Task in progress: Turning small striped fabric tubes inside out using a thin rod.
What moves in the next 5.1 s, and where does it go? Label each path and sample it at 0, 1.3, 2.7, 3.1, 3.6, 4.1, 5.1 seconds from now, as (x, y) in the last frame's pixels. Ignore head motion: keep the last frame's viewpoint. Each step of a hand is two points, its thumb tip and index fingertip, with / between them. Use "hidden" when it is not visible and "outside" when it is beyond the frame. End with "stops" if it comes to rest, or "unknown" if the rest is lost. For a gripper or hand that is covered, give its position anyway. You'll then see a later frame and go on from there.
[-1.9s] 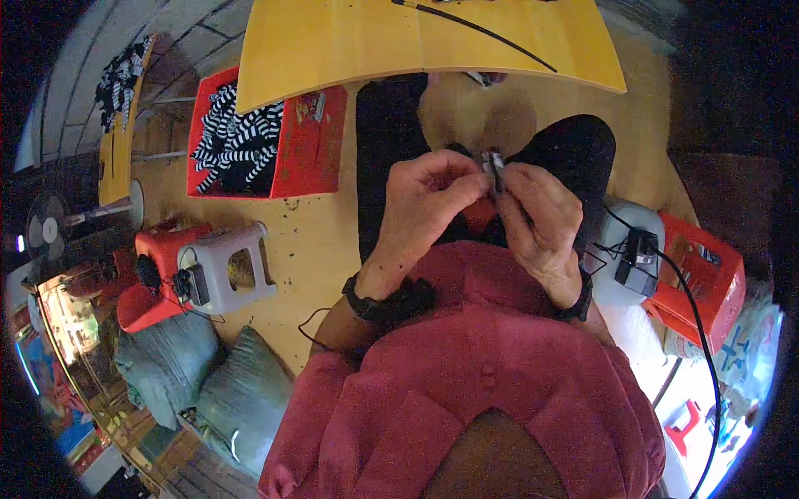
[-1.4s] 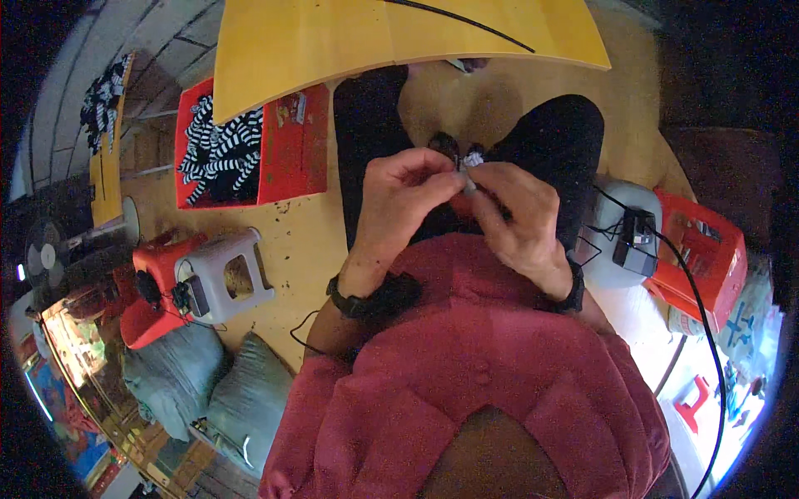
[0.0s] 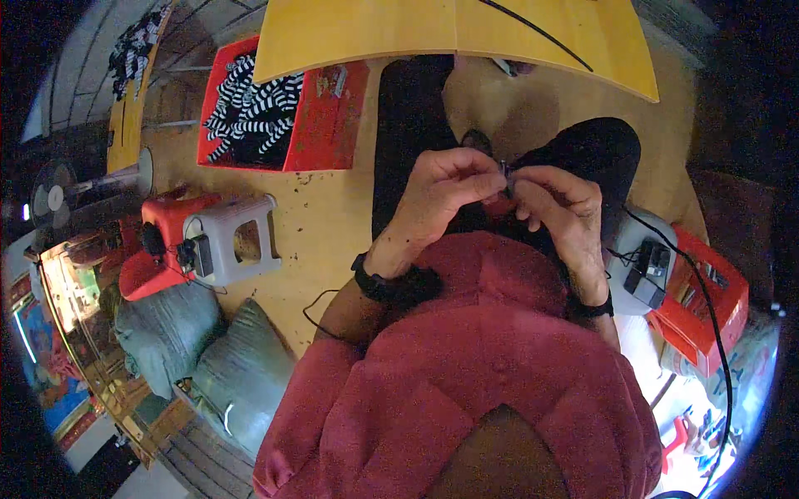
black-and-white striped fabric tube with black end: (506, 178) (509, 159) (524, 161) (510, 137) (517, 152) (525, 150) (520, 183)
left hand: (501, 183)/(499, 182) (501, 178)/(492, 161) (497, 171)/(495, 159) (506, 186)/(500, 168) (497, 179)/(500, 164) (498, 178)/(496, 163) (507, 174)/(510, 158)
right hand: (523, 185)/(517, 183) (540, 179)/(534, 174) (518, 196)/(511, 193) (535, 179)/(529, 176) (524, 196)/(520, 189) (520, 193)/(530, 186) (538, 192)/(545, 186)

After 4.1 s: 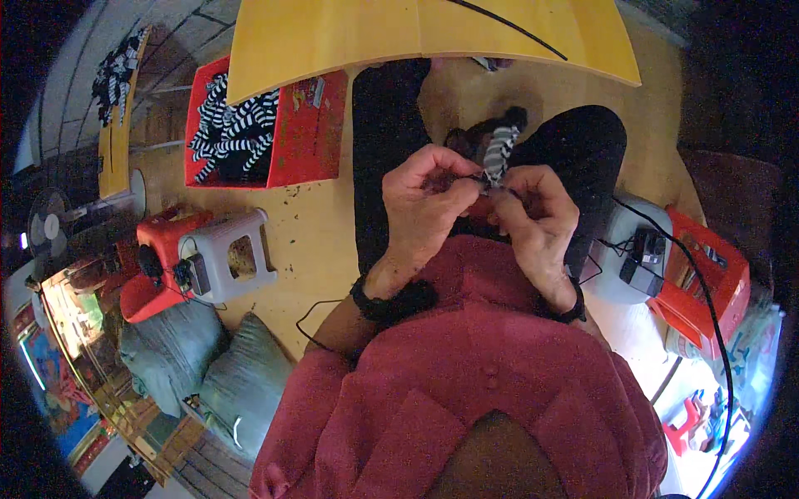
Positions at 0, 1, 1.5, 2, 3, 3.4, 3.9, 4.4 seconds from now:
black-and-white striped fabric tube with black end: (499, 151) (494, 188) (494, 187) (496, 179) (492, 185) (500, 199) (484, 191) (506, 200)
left hand: (472, 184)/(469, 168) (481, 178)/(483, 162) (482, 198)/(483, 175) (483, 177)/(483, 160) (479, 183)/(481, 165) (486, 192)/(487, 181) (476, 178)/(472, 166) (483, 189)/(478, 169)
right hand: (497, 197)/(507, 188) (514, 196)/(521, 189) (517, 171)/(521, 170) (512, 181)/(518, 180) (513, 173)/(521, 173) (516, 162)/(522, 164) (505, 171)/(513, 171) (525, 162)/(527, 163)

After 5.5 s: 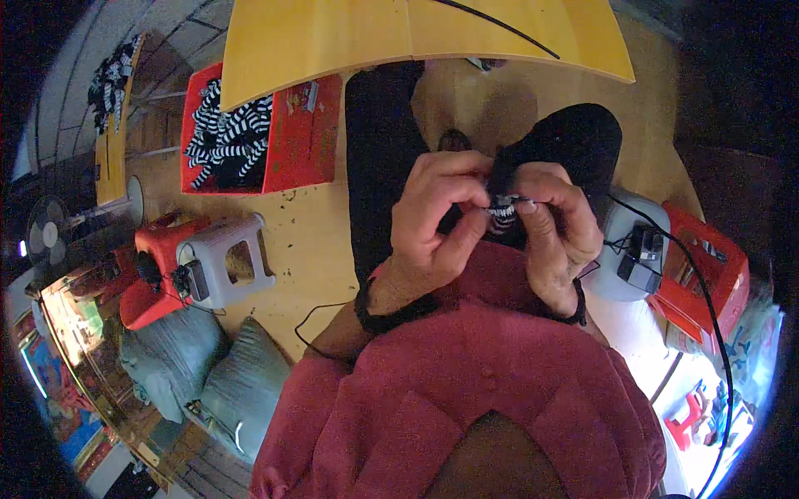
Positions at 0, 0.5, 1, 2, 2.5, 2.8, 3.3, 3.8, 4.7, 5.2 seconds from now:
black-and-white striped fabric tube with black end: (502, 208) (489, 212) (507, 198) (507, 136) (468, 148) (412, 121) (354, 117) (341, 113) (333, 125) (343, 140)
thin black rod: (491, 19) (491, 19) (491, 19) (491, 19) (491, 19) (491, 19) (456, 4) (479, 144) (461, 157) (494, 195)
left hand: (483, 204)/(483, 197) (478, 200)/(472, 185) (489, 204)/(481, 186) (466, 162)/(474, 141) (448, 124)/(472, 126) (385, 90)/(418, 92) (314, 89)/(338, 85) (304, 91)/(314, 86) (299, 73)/(325, 90) (361, 90)/(400, 145)
right hand: (518, 200)/(526, 192) (518, 189)/(522, 178) (520, 159)/(513, 153) (501, 156)/(492, 132) (468, 167)/(456, 159) (440, 178)/(433, 168) (503, 25)/(503, 12) (527, 184)/(521, 167) (508, 210)/(503, 199) (506, 224)/(504, 210)

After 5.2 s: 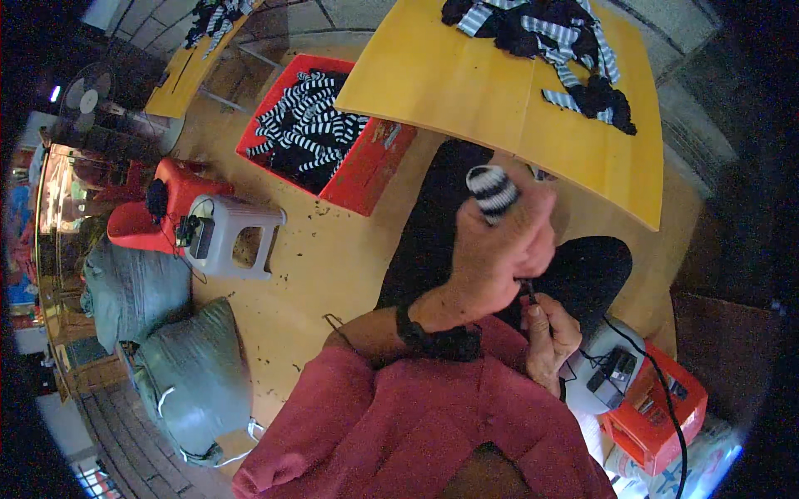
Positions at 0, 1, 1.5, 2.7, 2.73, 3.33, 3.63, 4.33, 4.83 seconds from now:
black-and-white striped fabric tube with black end: (498, 206) (524, 228) (516, 221) (530, 218) (528, 219) (515, 221) (539, 236) (539, 225) (553, 233)
left hand: (531, 185)/(528, 227) (552, 195)/(546, 238) (517, 150)/(537, 165) (524, 184)/(528, 184) (520, 177)/(523, 177) (545, 165)/(556, 180) (581, 220)/(580, 245) (527, 162)/(521, 147) (546, 205)/(534, 186)
right hand: (533, 308)/(534, 297) (532, 299)/(532, 294) (531, 304)/(533, 282) (538, 290)/(527, 267) (537, 291)/(527, 268) (537, 302)/(543, 278) (540, 295)/(546, 269) (532, 320)/(531, 289) (542, 314)/(543, 271)

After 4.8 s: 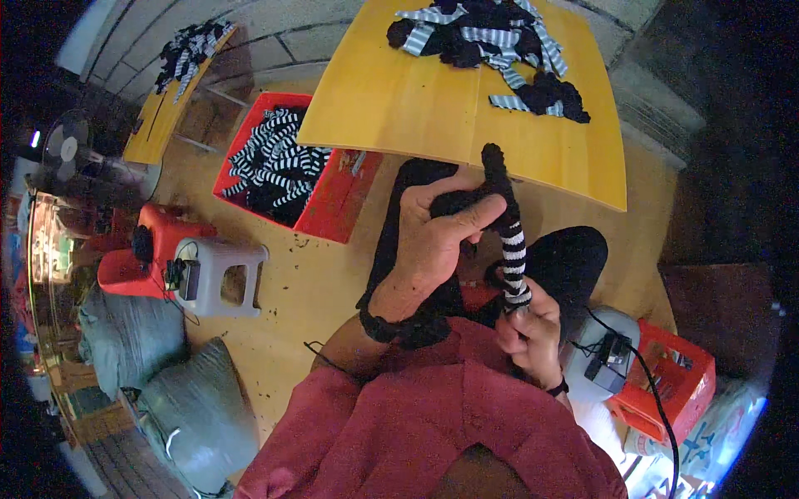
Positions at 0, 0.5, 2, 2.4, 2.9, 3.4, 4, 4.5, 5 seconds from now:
black-and-white striped fabric tube with black end: (511, 232) (503, 226) (493, 228) (500, 237) (503, 225) (507, 210) (492, 208) (499, 219) (490, 222)
left hand: (496, 207)/(484, 190) (477, 154)/(499, 143) (475, 151)/(492, 147) (489, 169)/(518, 170) (498, 164)/(522, 164) (500, 164)/(522, 166) (475, 133)/(473, 139) (495, 164)/(494, 166) (497, 161)/(512, 171)
right hand: (514, 312)/(510, 270) (512, 315)/(494, 286) (498, 313)/(497, 281) (500, 308)/(509, 271) (506, 296)/(500, 262) (514, 287)/(503, 258) (501, 302)/(492, 272) (501, 302)/(496, 264) (515, 300)/(511, 267)

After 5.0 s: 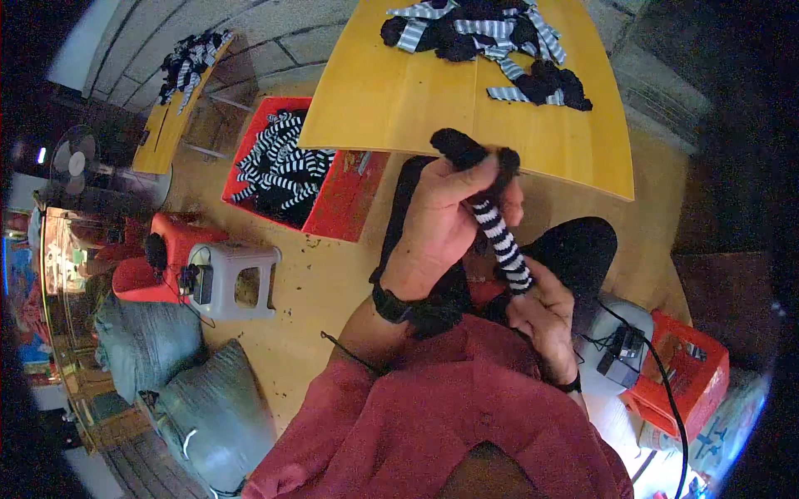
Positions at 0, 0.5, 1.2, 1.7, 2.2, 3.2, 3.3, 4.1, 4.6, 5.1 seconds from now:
black-and-white striped fabric tube with black end: (488, 218) (507, 224) (505, 220) (408, 153) (396, 173) (382, 205) (379, 203) hidden hidden hidden
thin black rod: hidden hidden hidden (499, 232) (509, 122) (518, 118) stops
grey-and-white striped fabric tube with black end: (513, 95) (513, 95) (513, 95) (513, 95) (513, 95) (513, 95) (513, 95) (518, 92) (566, 73) (518, 200)
left hand: (488, 156)/(506, 165) (491, 156)/(515, 152) (504, 175)/(511, 177) (360, 112)/(382, 114) (358, 135)/(376, 133) (340, 169)/(349, 191) (332, 171)/(341, 191) (325, 169)/(330, 162) (438, 172)/(447, 167) (519, 188)/(517, 160)
right hand: (519, 296)/(515, 262) (519, 291)/(523, 247) (512, 281)/(515, 238) (533, 291)/(529, 271) (542, 155)/(547, 148) (440, 239)/(437, 243) (441, 234)/(437, 237) (515, 102)/(517, 93) (611, 58)/(604, 65) (545, 176)/(543, 181)

